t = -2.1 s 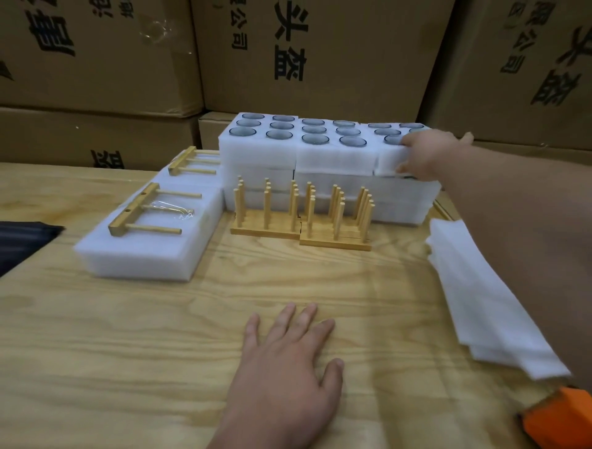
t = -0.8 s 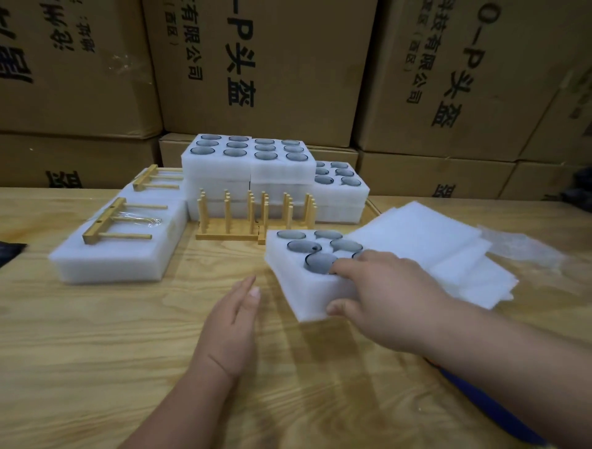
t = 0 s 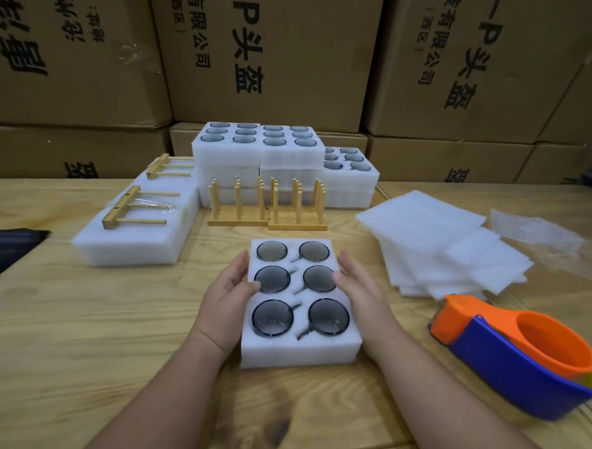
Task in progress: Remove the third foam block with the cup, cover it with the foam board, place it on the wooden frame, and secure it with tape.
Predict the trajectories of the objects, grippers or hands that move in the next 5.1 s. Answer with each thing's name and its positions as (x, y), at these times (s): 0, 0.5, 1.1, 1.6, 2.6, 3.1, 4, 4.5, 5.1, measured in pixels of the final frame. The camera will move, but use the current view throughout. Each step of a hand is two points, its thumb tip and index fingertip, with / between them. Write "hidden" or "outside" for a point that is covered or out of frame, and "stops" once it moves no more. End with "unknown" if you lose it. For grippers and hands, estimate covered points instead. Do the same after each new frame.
white foam block with six cups: (298, 298) (301, 317) (307, 375) stops
thin white foam board: (421, 220) (421, 220) (449, 223) (398, 211) (305, 284) (308, 299) stops
left hand: (258, 286)/(253, 252) (242, 287)/(249, 268) (238, 287)/(245, 268) (249, 282)/(255, 264) (241, 274)/(248, 266) (249, 278)/(254, 267) (234, 278)/(240, 263) (238, 256)/(245, 257) (301, 205)/(294, 213)
right hand: (328, 274)/(332, 253) (339, 281)/(332, 271) (382, 224)/(377, 218) (422, 221)/(423, 225) (325, 219)/(329, 225) (345, 239)/(331, 243) (358, 272)/(343, 262) (343, 285)/(337, 283) (351, 282)/(350, 288)

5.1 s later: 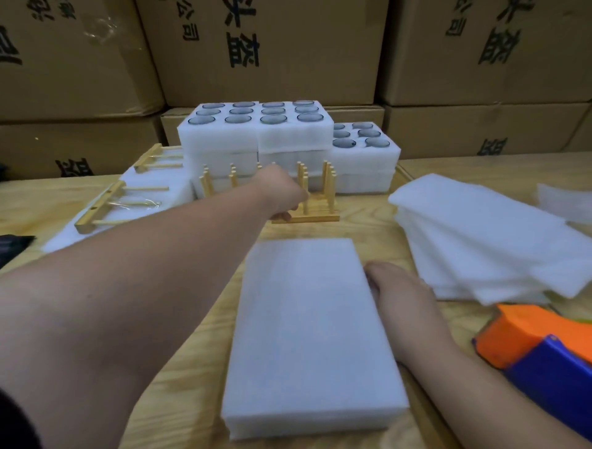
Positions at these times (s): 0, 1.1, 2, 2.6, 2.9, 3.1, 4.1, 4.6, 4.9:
wooden frame with three pegs: (305, 206) (322, 199) (320, 180) (308, 303) (309, 303) (309, 308) (296, 303) stops
orange and blue tape dispenser: (546, 361) (546, 361) (546, 361) (546, 361) (546, 361) (546, 361) (546, 361) outside (573, 376)
left hand: (304, 193)/(296, 203) (300, 191)/(297, 201) (315, 169)/(317, 173) (312, 278)/(322, 273) (312, 276)/(308, 286) (308, 280)/(307, 291) (240, 300)/(245, 277) (241, 302)/(244, 282) (239, 301)/(244, 282)
right hand: (368, 286)/(367, 292) (371, 284)/(364, 293) (372, 284)/(366, 296) (367, 284)/(370, 295) (370, 283)/(369, 296) (370, 286)/(367, 296) (388, 284)/(368, 276) (545, 351)/(581, 330) (552, 404)/outside

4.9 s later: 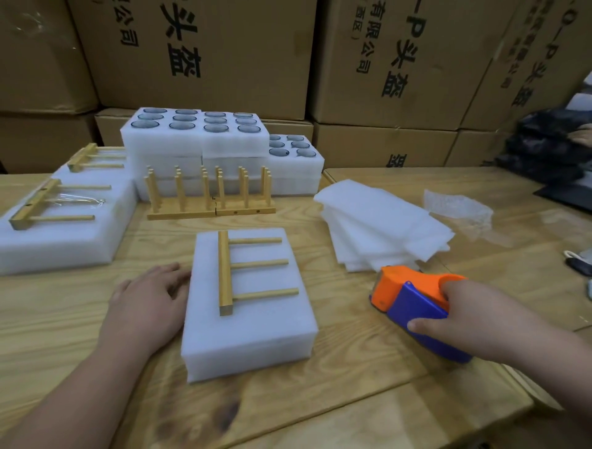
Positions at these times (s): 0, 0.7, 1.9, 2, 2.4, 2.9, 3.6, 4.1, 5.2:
orange and blue tape dispenser: (424, 308) (372, 275) (297, 245) (291, 236) (283, 227) (287, 207) (327, 210) (315, 207) (319, 226)
left hand: (190, 283)/(193, 268) (182, 275)/(186, 265) (240, 199)/(249, 211) (228, 186)/(240, 205) (214, 191)/(219, 206) (206, 181)/(215, 197) (135, 241)/(140, 248) (169, 278)/(172, 283) (255, 238)/(216, 202)
right hand: (408, 323)/(447, 318) (354, 321)/(389, 314) (308, 295)/(314, 255) (312, 259)/(313, 245) (291, 173)/(328, 212) (286, 155)/(323, 190) (305, 162)/(318, 192) (279, 167)/(312, 189) (281, 213)/(318, 211)

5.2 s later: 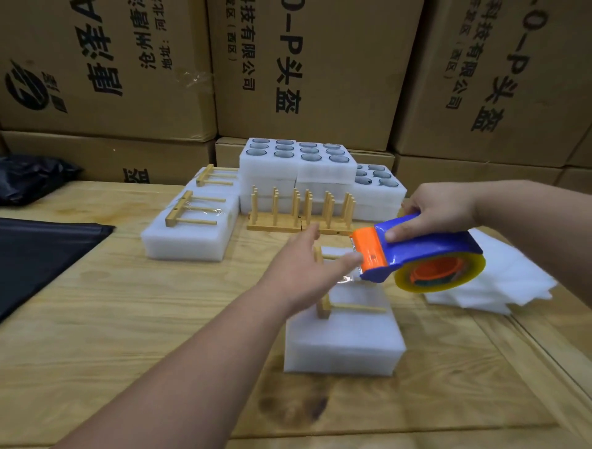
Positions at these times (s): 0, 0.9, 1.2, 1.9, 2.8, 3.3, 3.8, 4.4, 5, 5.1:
orange and blue tape dispenser: (418, 253) (420, 267) (424, 272) (464, 274) (456, 281) (417, 288) (416, 296) (481, 314) (536, 343) (536, 343)
left hand: (359, 255)/(318, 221) (389, 301)/(334, 243) (391, 303)/(337, 246) (389, 302)/(337, 250) (390, 303)/(340, 251) (392, 304)/(340, 250) (391, 305)/(340, 253) (392, 306)/(346, 256) stops
right hand: (383, 237)/(411, 239) (379, 242)/(420, 250) (385, 248)/(423, 255) (421, 260)/(462, 263) (399, 256)/(437, 253) (387, 258)/(395, 265) (401, 264)/(399, 272) (455, 293)/(505, 320) (440, 277)/(440, 252) (411, 277)/(412, 251)

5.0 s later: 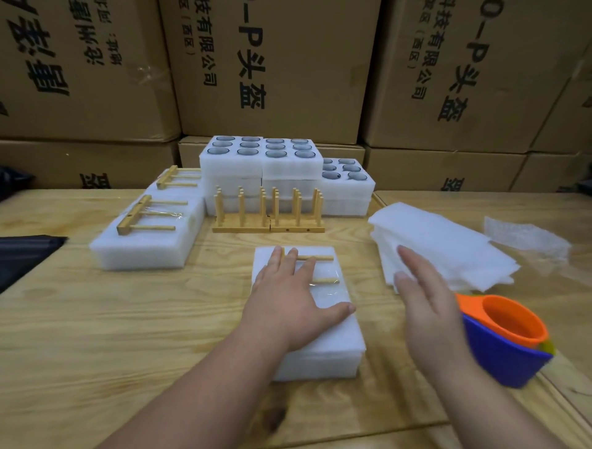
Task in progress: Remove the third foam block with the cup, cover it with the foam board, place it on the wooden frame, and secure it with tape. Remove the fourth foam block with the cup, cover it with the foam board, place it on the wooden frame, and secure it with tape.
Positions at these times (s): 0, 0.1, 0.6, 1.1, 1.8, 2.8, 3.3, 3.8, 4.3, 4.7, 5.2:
white foam block with six cups: (320, 365) (320, 365) (320, 365) (320, 365) (297, 330) (155, 352) (97, 361) (99, 353) (85, 357) stops
thin white foam board: (326, 296) (326, 296) (326, 296) (326, 296) (295, 291) (152, 298) (98, 301) (99, 295) (89, 296) stops
wooden frame with three pegs: (316, 280) (316, 280) (316, 280) (316, 280) (296, 276) (146, 277) (91, 281) (92, 274) (83, 282) stops
left hand: (352, 306)/(312, 253) (352, 305)/(312, 253) (352, 304)/(313, 258) (352, 304)/(334, 264) (375, 327)/(350, 274) (202, 330)/(208, 278) (135, 337)/(153, 282) (139, 325)/(153, 276) (270, 332)/(269, 290) (279, 312)/(272, 278) (284, 324)/(282, 312)
right hand: (397, 273)/(398, 246) (371, 274)/(372, 246) (350, 295)/(343, 270) (346, 295)/(335, 273) (386, 282)/(367, 274) (372, 287)/(357, 281) (371, 288)/(356, 281) (365, 289)/(355, 285) (306, 327)/(303, 306) (287, 294)/(299, 294) (287, 171)/(287, 150)

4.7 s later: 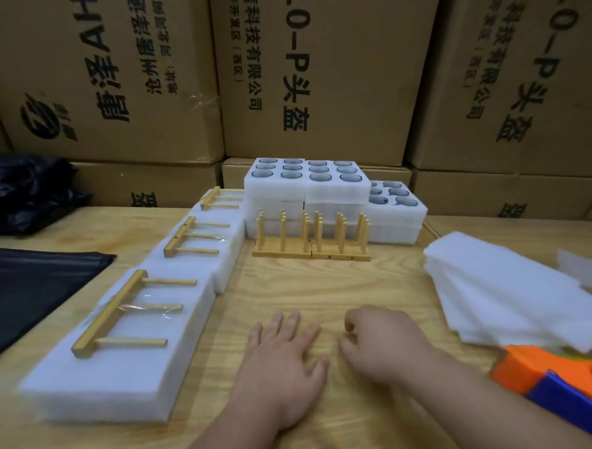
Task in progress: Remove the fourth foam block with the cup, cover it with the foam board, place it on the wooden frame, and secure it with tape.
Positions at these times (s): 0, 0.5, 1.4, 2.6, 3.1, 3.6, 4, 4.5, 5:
white foam block with six cups: (336, 181) (327, 179) (341, 153) (368, 312) (367, 339) (368, 350) stops
left hand: (327, 356)/(317, 313) (334, 372)/(329, 354) (329, 361)/(321, 310) (316, 343)/(315, 311) (300, 339)/(303, 306) stops
right hand: (336, 336)/(348, 334) (332, 195)/(333, 173) (334, 172)/(337, 165) (354, 415)/(356, 369) outside/(358, 415) (348, 306)/(352, 287) (327, 313)/(331, 287) (321, 310)/(332, 279) (322, 312)/(328, 287)

